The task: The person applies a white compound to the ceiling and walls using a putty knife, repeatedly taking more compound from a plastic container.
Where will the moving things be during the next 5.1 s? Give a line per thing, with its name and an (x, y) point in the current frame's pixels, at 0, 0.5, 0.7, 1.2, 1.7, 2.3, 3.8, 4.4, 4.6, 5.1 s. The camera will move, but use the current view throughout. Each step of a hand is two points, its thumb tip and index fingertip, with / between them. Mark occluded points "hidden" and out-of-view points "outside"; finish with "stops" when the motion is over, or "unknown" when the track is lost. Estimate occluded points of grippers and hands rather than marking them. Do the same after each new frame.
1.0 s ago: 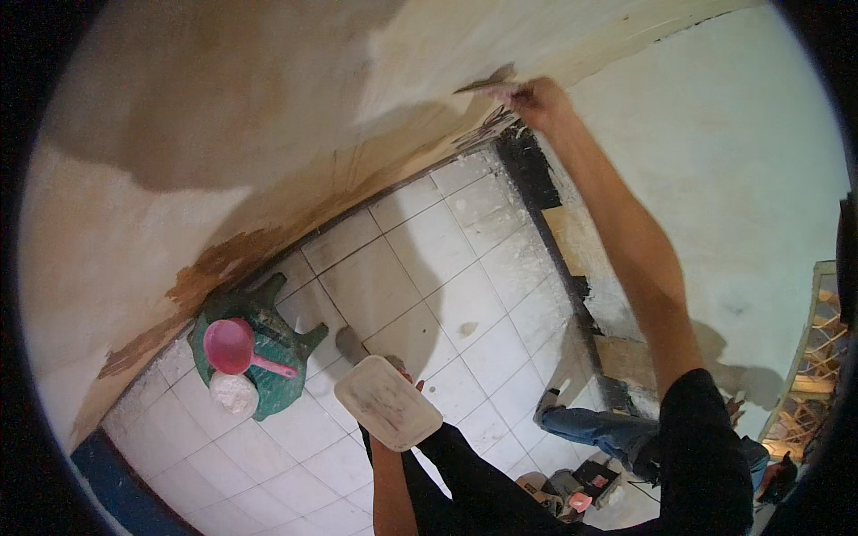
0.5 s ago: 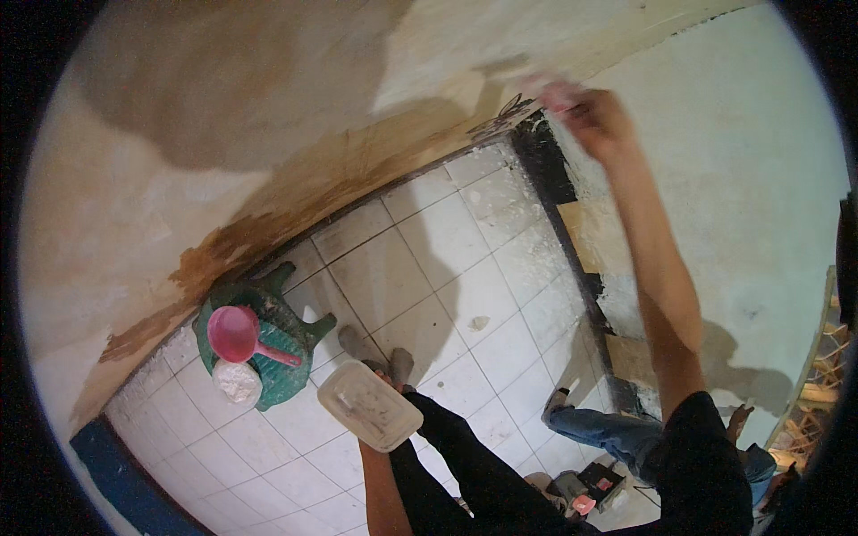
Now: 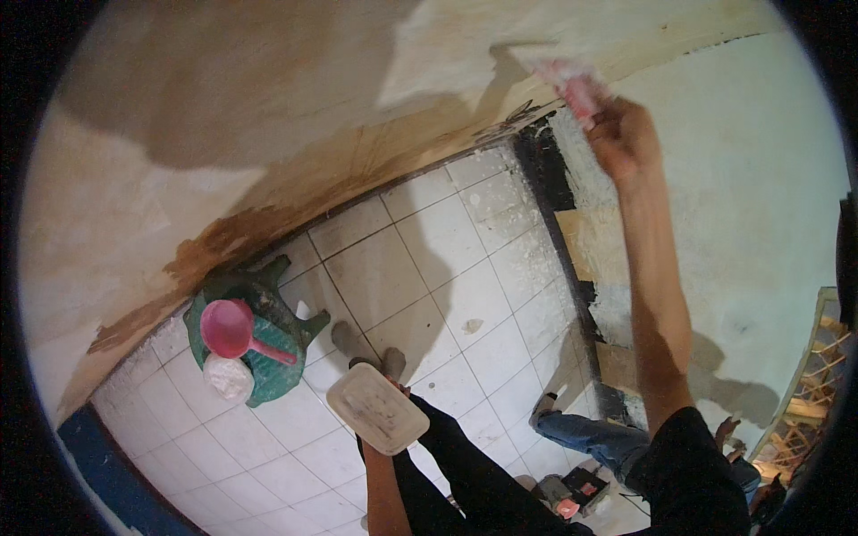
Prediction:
red plastic putty knife: (572, 83) (555, 59) (519, 129) (548, 116) (643, 28) (558, 77) (801, 90) hidden hidden hidden
translucent rectangular plastic container: (377, 409) (365, 417) (386, 397) (393, 384) (397, 382) (408, 379) (370, 430) hidden hidden hidden
left hand: (353, 399)/(374, 380) (347, 409)/(361, 387) (370, 389)/(383, 370) (385, 372)/(387, 356) (376, 369)/(386, 353) (387, 363)/(399, 348) (339, 424)/(369, 400) unknown
right hand: (591, 82)/(567, 77) (583, 76)/(561, 69) (532, 116)/(520, 110) (564, 108)/(551, 102) (678, 22)/(655, 26) (569, 76)/(565, 73) unknown

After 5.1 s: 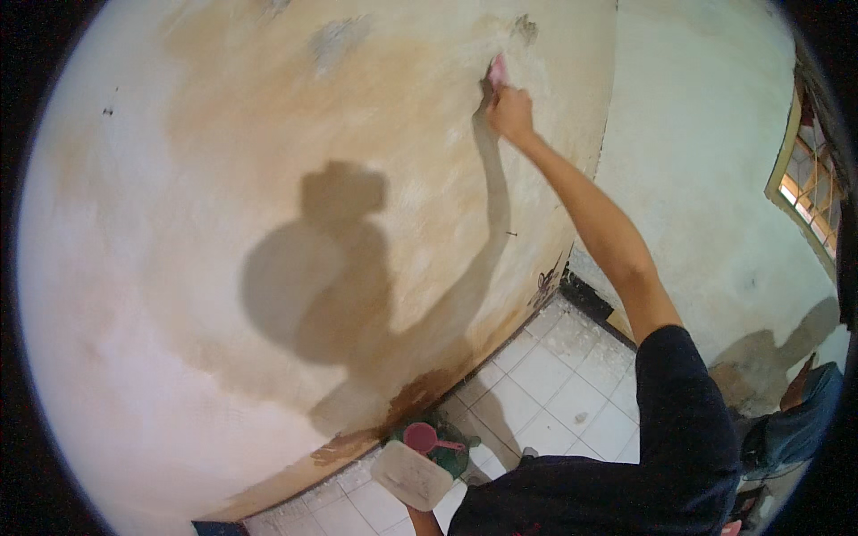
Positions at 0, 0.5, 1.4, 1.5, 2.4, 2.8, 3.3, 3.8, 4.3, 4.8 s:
red plastic putty knife: (499, 74) (510, 347) (468, 383) (466, 381) (439, 395) (452, 363) (456, 376) (444, 370) (435, 375) (438, 376)
translucent rectangular plastic container: hidden hidden (459, 405) (457, 405) (436, 405) (447, 410) (451, 416) (447, 418) stops
right hand: (497, 98)/(499, 94) (532, 351)/(526, 353) (481, 379)/(469, 356) (483, 380)/(471, 358) (456, 403)/(440, 390) (470, 360)/(465, 353) (480, 370)/(473, 365) (473, 374)/(471, 364) (466, 375)/(461, 372) (470, 381)/(462, 373)

